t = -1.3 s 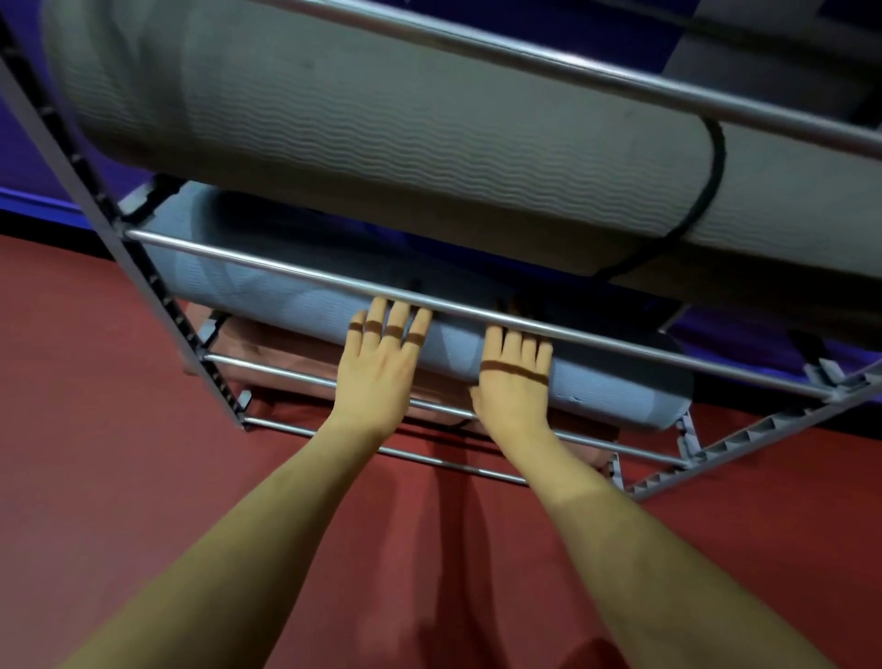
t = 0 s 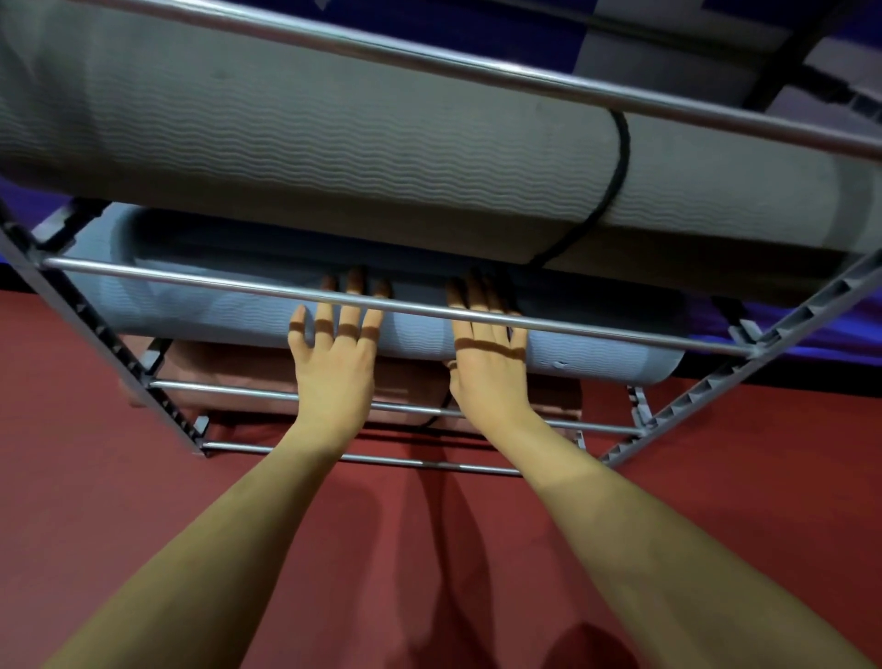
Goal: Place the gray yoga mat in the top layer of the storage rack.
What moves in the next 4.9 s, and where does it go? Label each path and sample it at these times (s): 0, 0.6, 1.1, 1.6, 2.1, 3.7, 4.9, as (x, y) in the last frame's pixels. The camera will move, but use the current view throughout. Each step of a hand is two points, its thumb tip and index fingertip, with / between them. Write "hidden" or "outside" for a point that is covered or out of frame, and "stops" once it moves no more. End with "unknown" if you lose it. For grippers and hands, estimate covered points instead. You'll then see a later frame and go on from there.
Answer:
rolled blue yoga mat: (386, 306) (373, 305) (373, 295) (395, 301) (407, 289) stops
rolled pink yoga mat: (380, 386) (380, 386) (380, 386) (380, 386) (380, 386) (369, 388) (396, 400)
left hand: (344, 366)/(361, 299) (355, 362)/(374, 305) (356, 365)/(381, 292) (368, 383)/(398, 305) (381, 462)/(395, 429) (365, 432)/(391, 372) (375, 450)/(384, 403)
right hand: (469, 367)/(457, 292) (462, 398)/(475, 310) (499, 375)/(477, 289) (507, 388)/(496, 305) (463, 457)/(457, 431) (460, 452)/(470, 389) (474, 455)/(488, 424)

